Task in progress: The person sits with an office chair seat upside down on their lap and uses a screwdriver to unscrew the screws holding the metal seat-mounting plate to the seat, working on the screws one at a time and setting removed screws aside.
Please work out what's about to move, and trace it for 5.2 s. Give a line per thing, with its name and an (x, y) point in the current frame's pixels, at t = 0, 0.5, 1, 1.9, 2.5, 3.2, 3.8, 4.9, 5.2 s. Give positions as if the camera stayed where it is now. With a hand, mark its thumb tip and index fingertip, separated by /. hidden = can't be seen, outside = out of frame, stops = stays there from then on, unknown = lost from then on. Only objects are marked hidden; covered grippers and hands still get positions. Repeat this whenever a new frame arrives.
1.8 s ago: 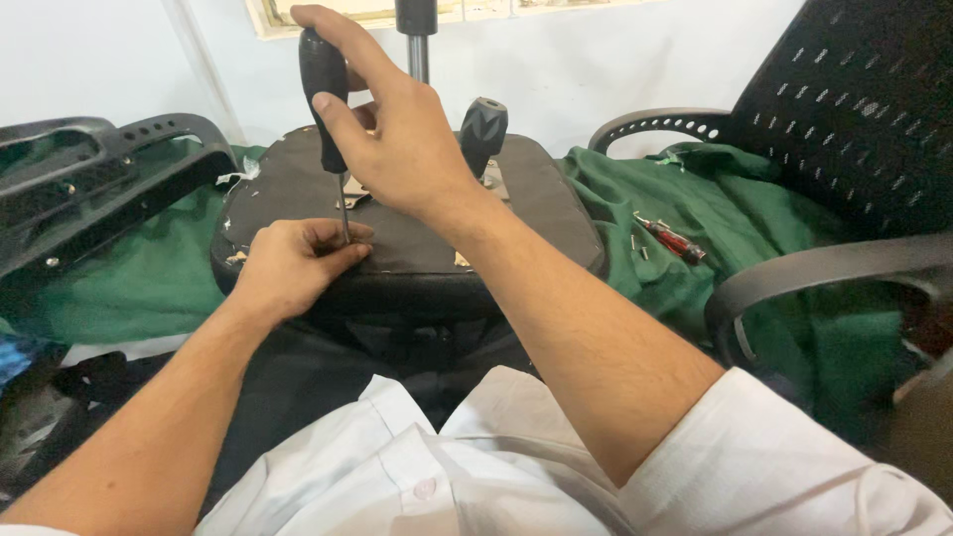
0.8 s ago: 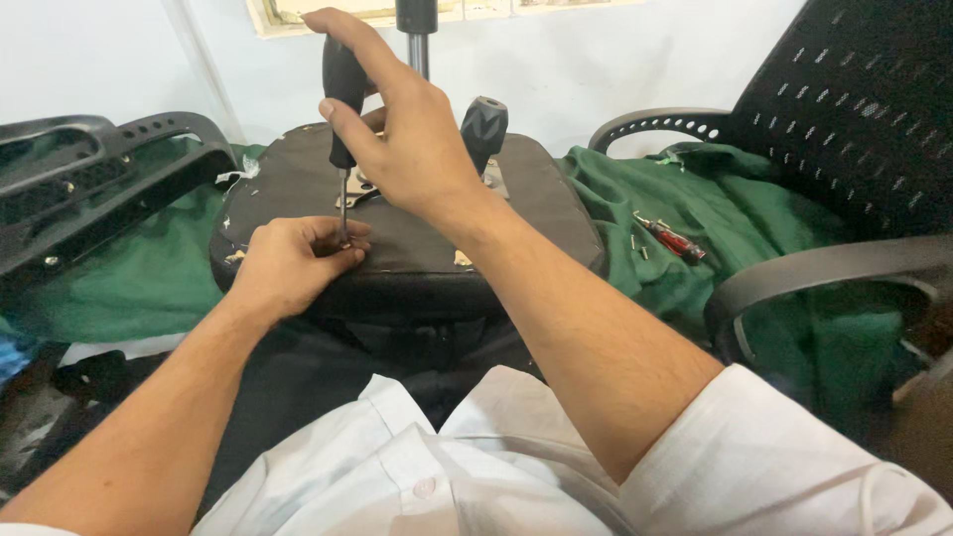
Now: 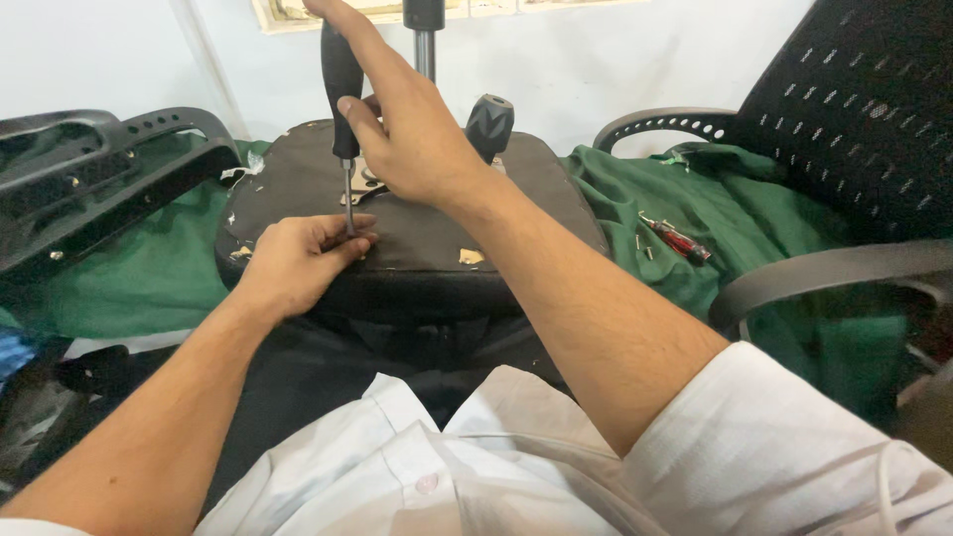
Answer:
black-handled screwdriver: (344, 119) (354, 117) (327, 125) (312, 121) (336, 127) (321, 124) (334, 126) stops
left hand: (363, 245)/(362, 221) (362, 244)/(362, 224) (361, 250)/(351, 217) (358, 245)/(340, 207) (355, 252)/(336, 210) (364, 256)/(339, 241) (377, 272)/(331, 231) stops
right hand: (348, 100)/(324, 8) (356, 98)/(338, 9) (307, 110)/(282, 12) (293, 110)/outside (336, 104)/(305, 5) (312, 104)/outside (326, 104)/(292, 3) (310, 103)/(304, 17) (315, 99)/outside

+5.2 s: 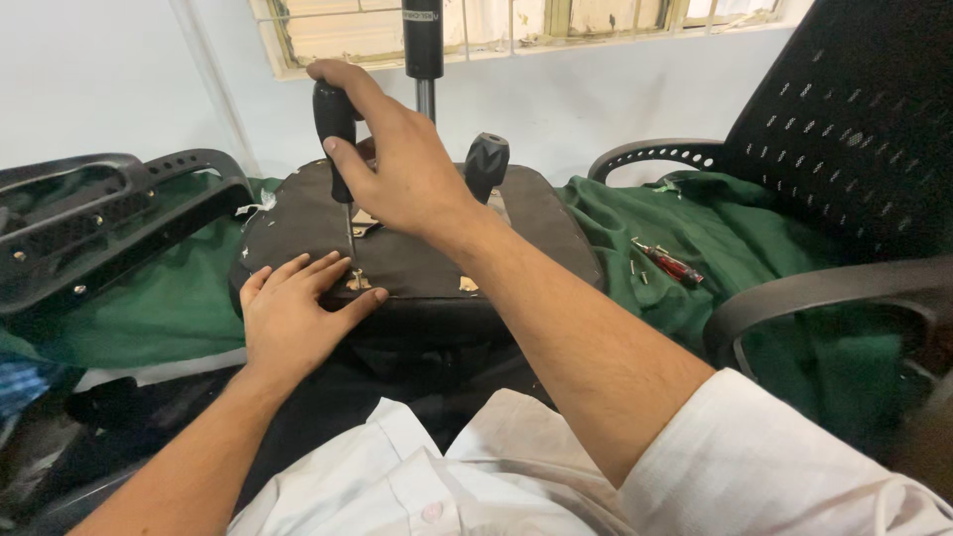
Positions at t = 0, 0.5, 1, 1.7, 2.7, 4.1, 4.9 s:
black-handled screwdriver: (340, 167) (332, 171) (344, 170) (356, 167) (336, 172) (312, 165) (363, 167)
left hand: (382, 298)/(344, 265) (378, 298)/(351, 277) (379, 300)/(341, 268) (361, 284)/(355, 270) (370, 293)/(354, 275) (365, 285)/(353, 282) (369, 282)/(352, 277)
right hand: (328, 146)/(315, 59) (332, 144)/(290, 68) (317, 142)/(309, 72) (362, 140)/(324, 89) (319, 153)/(291, 78) (290, 161)/(281, 78) (359, 153)/(318, 81)

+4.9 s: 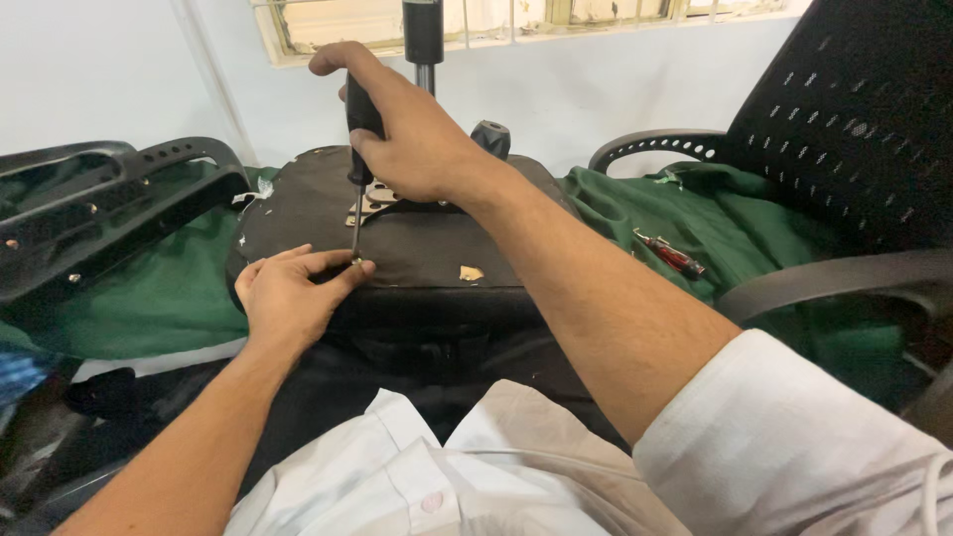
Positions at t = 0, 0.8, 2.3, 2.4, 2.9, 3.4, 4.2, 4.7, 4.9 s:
black-handled screwdriver: (362, 152) (347, 156) (347, 152) (347, 152) (344, 153) (318, 155) (322, 148) (324, 155) (329, 156)
right hand: (358, 137)/(316, 61) (324, 136)/(311, 78) (338, 128)/(310, 45) (330, 126)/(309, 47) (338, 130)/(314, 42) (304, 146)/(278, 62) (312, 137)/(284, 41) (298, 127)/(296, 84) (295, 117)/(306, 78)

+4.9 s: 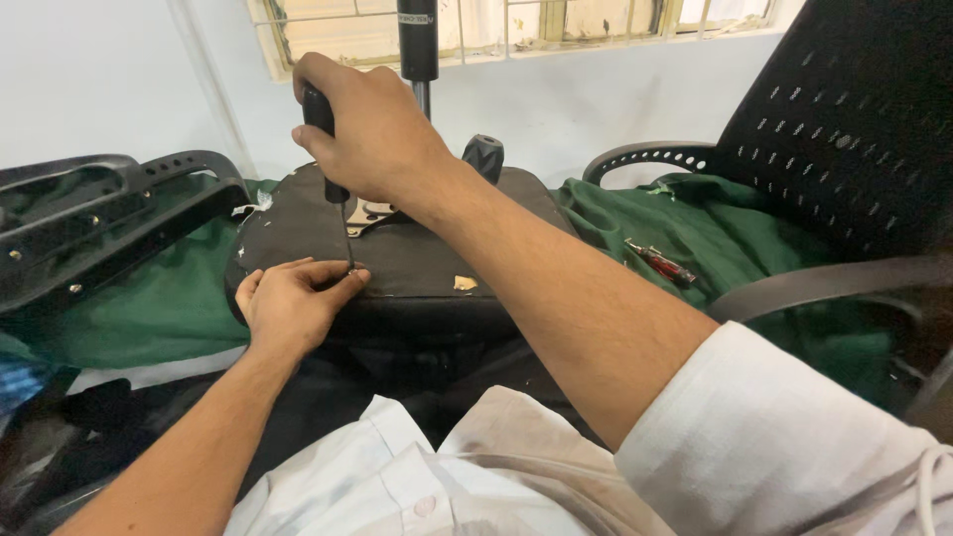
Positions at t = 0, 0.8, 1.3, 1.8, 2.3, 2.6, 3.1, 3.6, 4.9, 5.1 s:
black-handled screwdriver: (328, 167) (318, 162) (320, 161) (317, 156) (337, 162) (355, 157) (403, 153) (399, 160) (385, 161) (362, 158)
right hand: (295, 129)/(305, 92) (314, 138)/(287, 45) (289, 132)/(291, 78) (297, 135)/(268, 40) (313, 137)/(305, 64) (343, 131)/(339, 59) (407, 121)/(424, 60) (404, 132)/(412, 68) (390, 139)/(387, 71) (363, 135)/(348, 58)

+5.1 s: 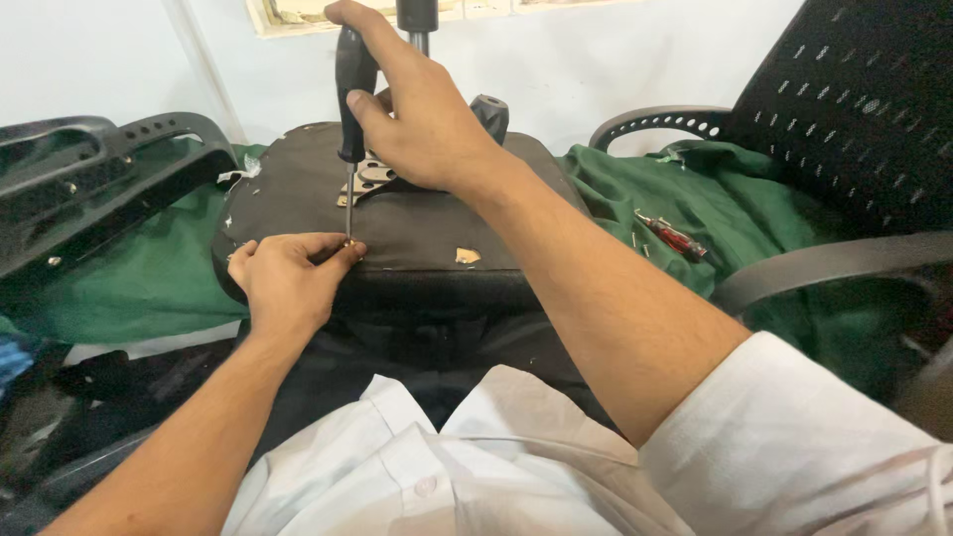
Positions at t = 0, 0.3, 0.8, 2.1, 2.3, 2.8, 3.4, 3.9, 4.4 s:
black-handled screwdriver: (353, 119) (349, 115) (322, 120) (315, 125) (319, 121) (312, 122) (320, 136) (357, 111) (359, 124)
left hand: (360, 244)/(348, 248) (357, 244)/(348, 248) (359, 250)/(335, 245) (363, 252)/(350, 238) (361, 254)/(339, 239) (375, 268)/(324, 236) (374, 268)/(332, 240) (371, 262)/(349, 244) (361, 247)/(349, 235)
right hand: (353, 93)/(334, 5) (350, 87)/(327, 8) (297, 95)/(298, 26) (280, 93)/(266, 16) (298, 81)/outside (278, 91)/outside (309, 106)/(286, 17) (354, 82)/outside (372, 104)/(327, 36)

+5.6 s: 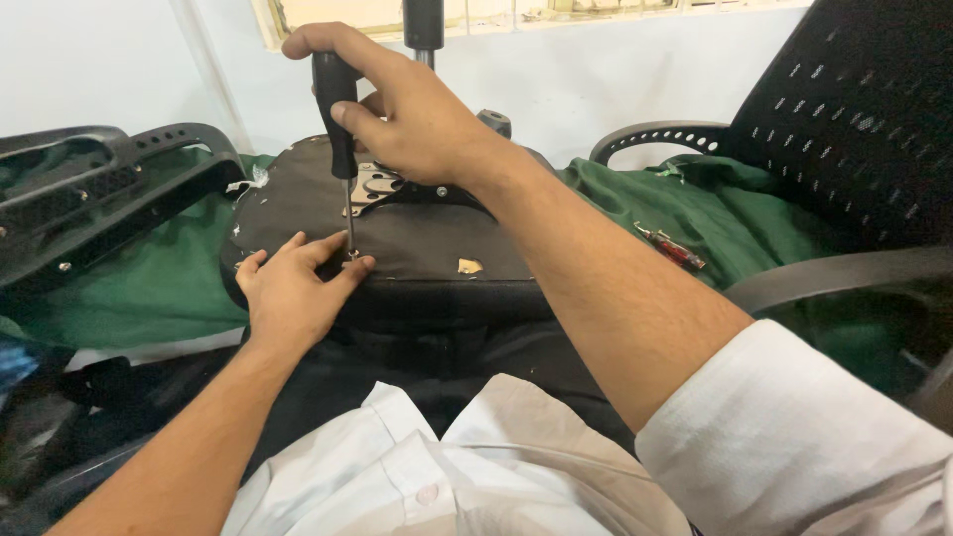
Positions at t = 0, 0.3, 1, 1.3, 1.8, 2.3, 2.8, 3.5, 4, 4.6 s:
black-handled screwdriver: (341, 140) (332, 136) (358, 131) (367, 133) (362, 132) (338, 138) (326, 140) (332, 138) stops
left hand: (370, 262)/(344, 238) (369, 271)/(338, 250) (364, 258)/(353, 257) (367, 258)/(343, 249) (367, 260)/(347, 255) (360, 257)/(347, 256) (364, 255)/(346, 251) stops
right hand: (350, 113)/(299, 49) (319, 113)/(289, 45) (332, 102)/(342, 25) (343, 102)/(360, 38) (334, 96)/(346, 44) (311, 98)/(317, 27) (268, 91)/(287, 23) (289, 100)/(308, 43) (314, 98)/(297, 22) (313, 87)/(310, 14)

